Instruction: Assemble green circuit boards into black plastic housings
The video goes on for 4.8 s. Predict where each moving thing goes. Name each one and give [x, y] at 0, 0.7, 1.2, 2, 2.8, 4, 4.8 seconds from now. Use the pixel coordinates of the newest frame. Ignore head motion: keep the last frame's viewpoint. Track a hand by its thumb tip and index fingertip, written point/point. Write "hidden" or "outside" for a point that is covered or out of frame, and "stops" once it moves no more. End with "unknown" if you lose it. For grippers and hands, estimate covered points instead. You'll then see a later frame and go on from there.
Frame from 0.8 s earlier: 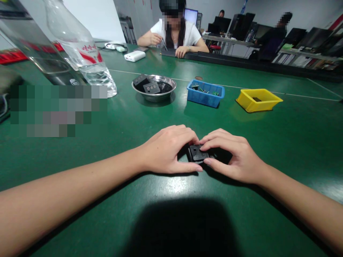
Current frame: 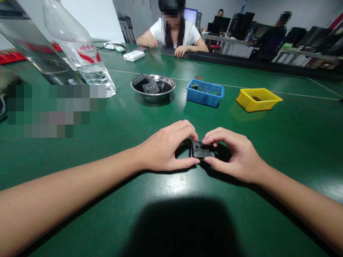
left hand: [198, 160]/[197, 145] [197, 159]/[195, 145] [196, 159]/[194, 146] [199, 162]/[206, 145] [202, 157]/[192, 157] [201, 157]/[191, 157] [196, 151]/[182, 153]
right hand: [205, 159]/[204, 147] [207, 158]/[202, 150] [207, 156]/[204, 155] [204, 154]/[197, 146] [200, 159]/[200, 148] [199, 161]/[197, 142] [196, 162]/[193, 138]

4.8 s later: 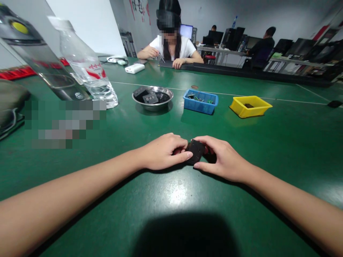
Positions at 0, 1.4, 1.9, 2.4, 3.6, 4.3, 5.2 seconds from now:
black plastic housing with circuit board: [195, 152] [164, 114] stops
steel bowl of black housings: [153, 98] [149, 88] [204, 140] [204, 159] [149, 94] [155, 99] [155, 99]
open black plastic housing: hidden hidden hidden hidden [193, 167] [192, 174] [192, 174]
left hand: [193, 156]/[180, 159] [147, 106]/[139, 102] [175, 140]/[176, 140] [184, 163]/[178, 151] [150, 105]/[135, 100] [173, 130]/[172, 130] [176, 141]/[175, 141]
right hand: [194, 167]/[191, 145] [202, 152]/[198, 150] [235, 115]/[234, 116] [205, 181]/[210, 171] [200, 176]/[202, 175] [210, 138]/[211, 133] [211, 119]/[212, 112]

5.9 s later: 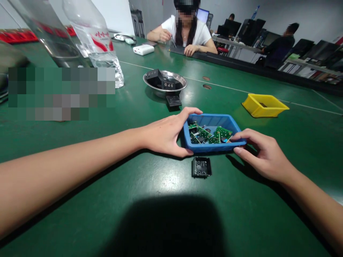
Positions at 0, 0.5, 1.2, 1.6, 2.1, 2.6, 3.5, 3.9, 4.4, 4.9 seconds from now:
blue tray of circuit boards: [213, 133] [222, 141] [226, 141] [227, 141] [215, 127] [215, 126] [214, 95] [213, 92] stops
small green circuit board: hidden [232, 153] [233, 150] [232, 146] [240, 143] [221, 168] stops
yellow plastic tray: [265, 106] [265, 106] [265, 106] [265, 106] [265, 106] [265, 106] [265, 106] [265, 105] [264, 89] [211, 104]
left hand: [191, 155]/[202, 115] [188, 158]/[206, 129] [193, 157]/[206, 133] [193, 156]/[207, 133] [188, 143]/[197, 118] [189, 142]/[195, 114] [189, 133]/[193, 117] [189, 132]/[192, 119] [188, 132]/[192, 119] [189, 123]/[191, 103]
right hand: [233, 149]/[231, 144] [240, 152]/[238, 143] [239, 151]/[233, 148] [237, 144]/[234, 146] [249, 144]/[250, 149] [235, 146]/[236, 136] [222, 104]/[225, 97] [245, 116]/[255, 104] [254, 113]/[263, 113] [225, 129]/[224, 130]

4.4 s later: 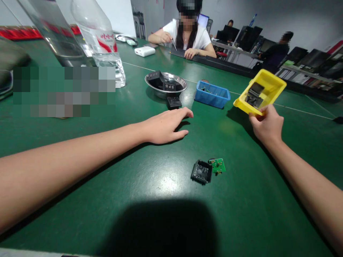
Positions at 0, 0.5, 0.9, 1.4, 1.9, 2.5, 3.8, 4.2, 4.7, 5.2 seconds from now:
yellow plastic tray: [260, 93] [209, 105] [211, 114] [203, 120] [205, 118] [200, 119] [247, 96] [253, 107] [259, 110] [258, 110]
black plastic cover: hidden hidden hidden hidden hidden hidden [196, 130] [196, 130] [197, 128] [203, 128]
left hand: [188, 132]/[191, 120] [189, 124]/[191, 104] [194, 131]/[204, 120] [195, 135]/[201, 131] [196, 139]/[190, 134] [202, 150]/[212, 144] [194, 142]/[194, 140] [194, 141]/[195, 140] [197, 143]/[202, 131] [202, 194]/[222, 165]
right hand: [250, 116]/[258, 116] [223, 130]/[221, 131] [234, 122]/[229, 123] [230, 129]/[223, 133] [230, 126]/[225, 128] [226, 131]/[219, 133] [256, 115]/[262, 111] [257, 115]/[261, 112] [254, 115]/[256, 111] [221, 130]/[220, 128]

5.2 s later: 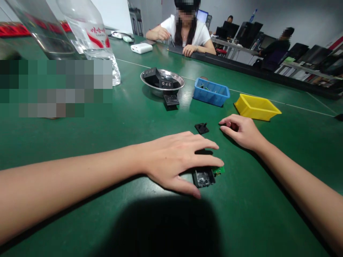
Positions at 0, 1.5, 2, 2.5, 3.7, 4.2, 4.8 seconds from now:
open black plastic housing: [204, 177] [191, 131] [194, 136] [194, 138] [190, 138] [188, 136] [190, 134]
small green circuit board: [219, 171] [212, 128] stops
left hand: [200, 196]/[221, 166] [192, 139]/[196, 126] [192, 147]/[194, 132] [192, 147]/[194, 133] [180, 137]/[199, 135] [189, 145]/[196, 134] [189, 144]/[195, 131]
right hand: [221, 128]/[219, 127] [212, 134]/[208, 125] stops

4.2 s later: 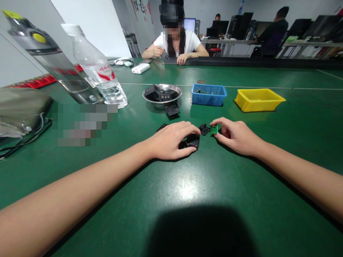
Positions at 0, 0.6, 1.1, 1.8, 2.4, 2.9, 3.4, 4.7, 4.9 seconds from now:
left hand: [194, 148]/[200, 137] [194, 147]/[198, 134] [195, 146]/[201, 135] [195, 144]/[204, 132] stops
right hand: [214, 136]/[210, 128] [214, 136]/[210, 128] [214, 135]/[210, 128] [214, 135]/[210, 127] [216, 133]/[214, 126] [218, 132]/[215, 128] [221, 130]/[218, 127] [219, 131]/[221, 132] [219, 130]/[222, 133]

